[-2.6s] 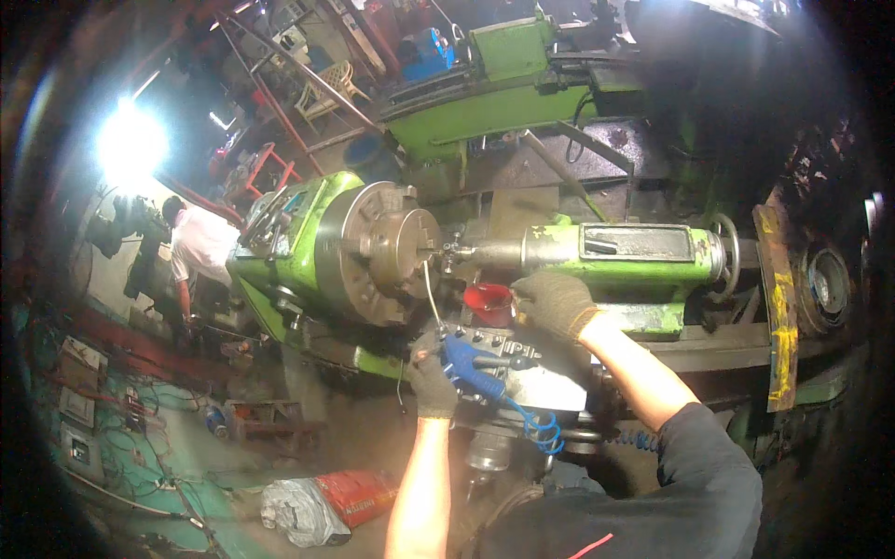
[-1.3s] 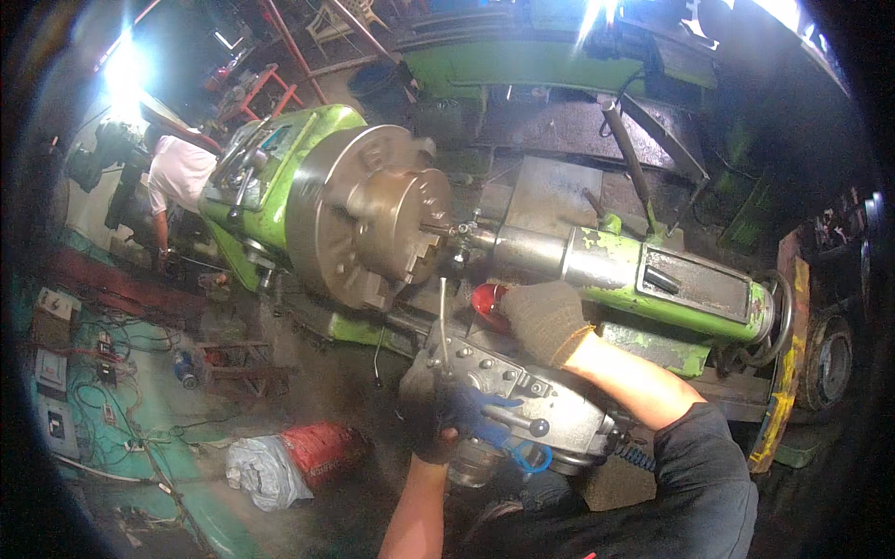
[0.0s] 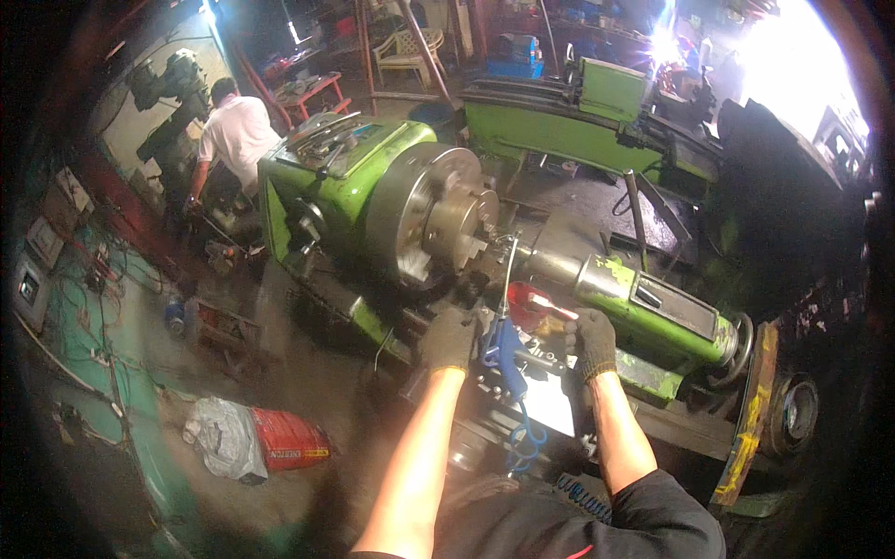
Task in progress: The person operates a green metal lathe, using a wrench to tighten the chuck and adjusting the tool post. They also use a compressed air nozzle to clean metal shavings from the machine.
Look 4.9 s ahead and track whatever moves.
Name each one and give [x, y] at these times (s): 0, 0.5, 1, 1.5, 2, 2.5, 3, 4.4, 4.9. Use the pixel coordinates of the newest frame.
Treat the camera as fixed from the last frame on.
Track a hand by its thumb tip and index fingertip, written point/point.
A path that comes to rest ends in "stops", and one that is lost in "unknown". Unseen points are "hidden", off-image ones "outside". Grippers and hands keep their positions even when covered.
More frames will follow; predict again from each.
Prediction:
small oil brush: [551, 305] [559, 304] [566, 307] [569, 305] [568, 305] [522, 247] [511, 229] hidden hidden
right hand: [579, 316]/[577, 309] [583, 313]/[581, 302] [581, 315]/[582, 303] [582, 310]/[580, 301] [590, 306]/[588, 296] [546, 243]/[543, 228] [518, 232]/[520, 220] stops

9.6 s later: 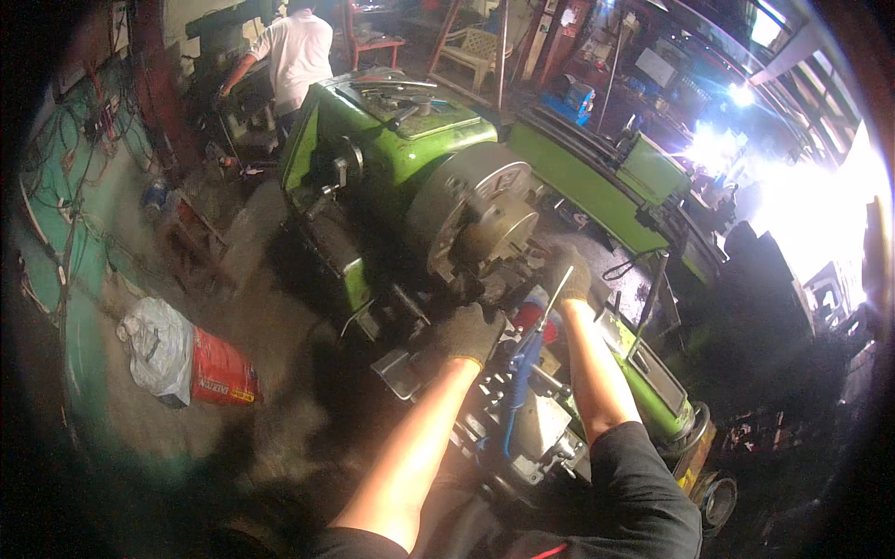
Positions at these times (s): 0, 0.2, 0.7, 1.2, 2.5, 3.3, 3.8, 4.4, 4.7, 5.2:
right hand: [547, 264]/[549, 257] [548, 258]/[549, 255] [538, 271]/[539, 265] [534, 279]/[539, 268] [544, 260]/[546, 258] [546, 266]/[540, 263] [550, 269]/[546, 266] [535, 283]/[536, 276] [532, 278]/[533, 270] [538, 276]/[536, 275]

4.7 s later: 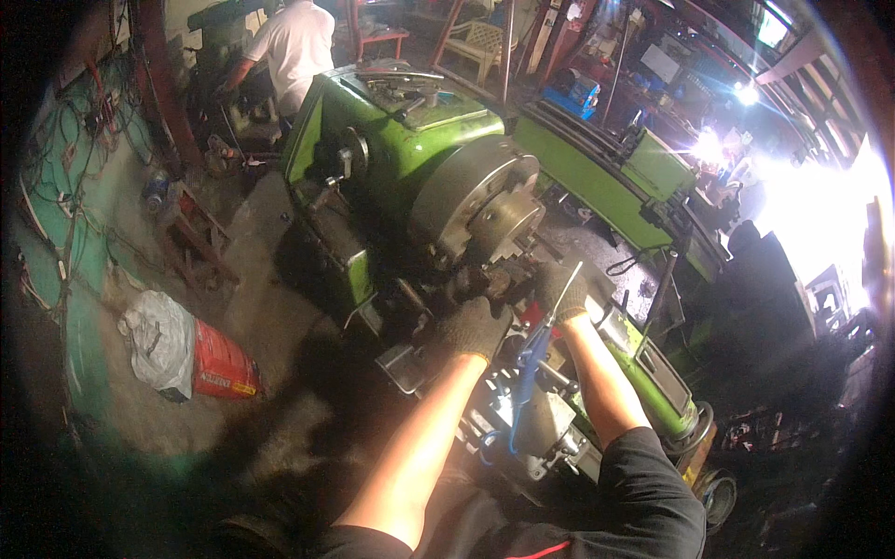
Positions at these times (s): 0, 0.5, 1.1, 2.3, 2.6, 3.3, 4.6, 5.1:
left hand: [510, 306]/[487, 313] [509, 305]/[485, 309] [507, 304]/[482, 311] [508, 305]/[484, 312] [510, 305]/[486, 311] [510, 306]/[485, 310] [485, 301]/[456, 307] [491, 311]/[475, 308]
right hand: [538, 271]/[539, 263] [544, 269]/[542, 268] [553, 249]/[551, 246] [549, 265]/[550, 260] [541, 272]/[542, 265] [550, 276]/[552, 273] [592, 345]/[602, 331] [702, 418]/[712, 412]

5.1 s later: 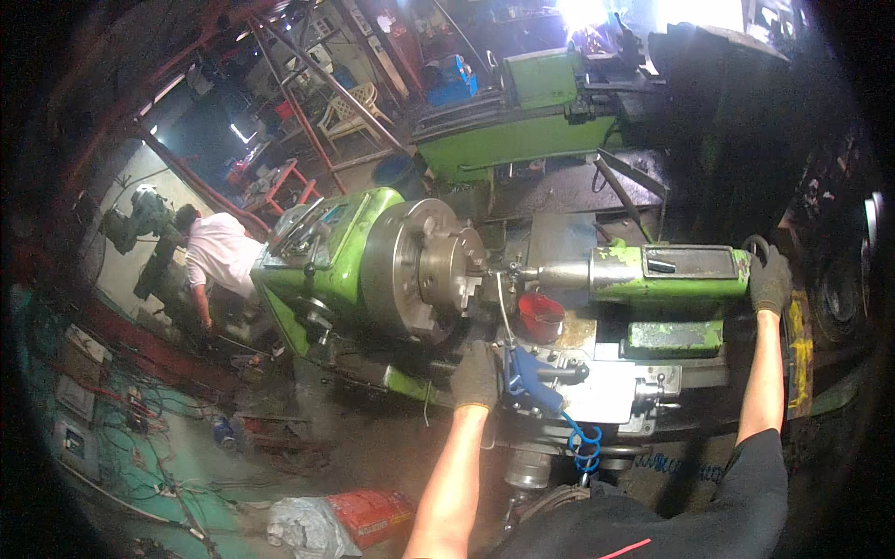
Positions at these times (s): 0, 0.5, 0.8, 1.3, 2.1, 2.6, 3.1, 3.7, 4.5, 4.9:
tailstock handwheel: [759, 271] [777, 268] [767, 275] [774, 279] [761, 273] stops
gear lever with black knob: [296, 232] [296, 232] [296, 232] [296, 232] [296, 232] [296, 232] [296, 232] [320, 242] [309, 251] [309, 251]
left hand: [497, 345]/[487, 350] [504, 360]/[496, 358] [496, 359]/[489, 358] [499, 359]/[496, 355] [451, 396]/[448, 392] [444, 426]/[438, 427] [440, 409]/[446, 414] [334, 257]/[329, 247] [359, 383]/[356, 378] [385, 386]/[391, 386]
right hand: [764, 256]/[769, 241] [774, 251]/[786, 248] [775, 261]/[785, 263] [785, 263]/[794, 260] [636, 306]/[651, 285] [623, 334]/[633, 319] [636, 331]/[655, 333] [625, 321]/[641, 326] [627, 327]/[646, 327] [669, 328]/[693, 329]

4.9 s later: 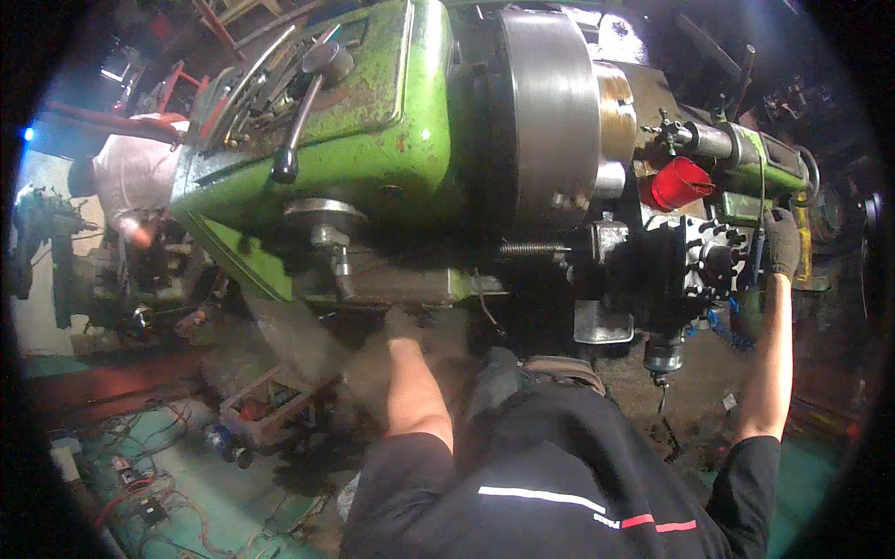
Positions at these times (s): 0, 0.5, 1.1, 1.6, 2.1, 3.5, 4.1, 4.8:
long-handled steel chuck wrench: [392, 307] [367, 332] [292, 230] [667, 355] [723, 230] [669, 66] [692, 85] [708, 69]
round steel lathe chuck: [562, 123] [562, 123] [562, 123] [562, 123] [573, 90] [578, 71] stops
left hand: [405, 303]/[410, 300] [383, 306]/[387, 298] [356, 363]/[339, 333] [574, 376]/[593, 351] [574, 150]/[536, 83] [632, 60]/outside [624, 32]/[590, 34] [642, 36]/[594, 19]
right hand: [768, 208]/[777, 210] [769, 203]/[780, 208] [802, 241]/[827, 213] [654, 377]/[664, 369] [744, 280]/[752, 263] [709, 115]/[718, 112] [761, 171]/[766, 175] [769, 134]/[779, 143]

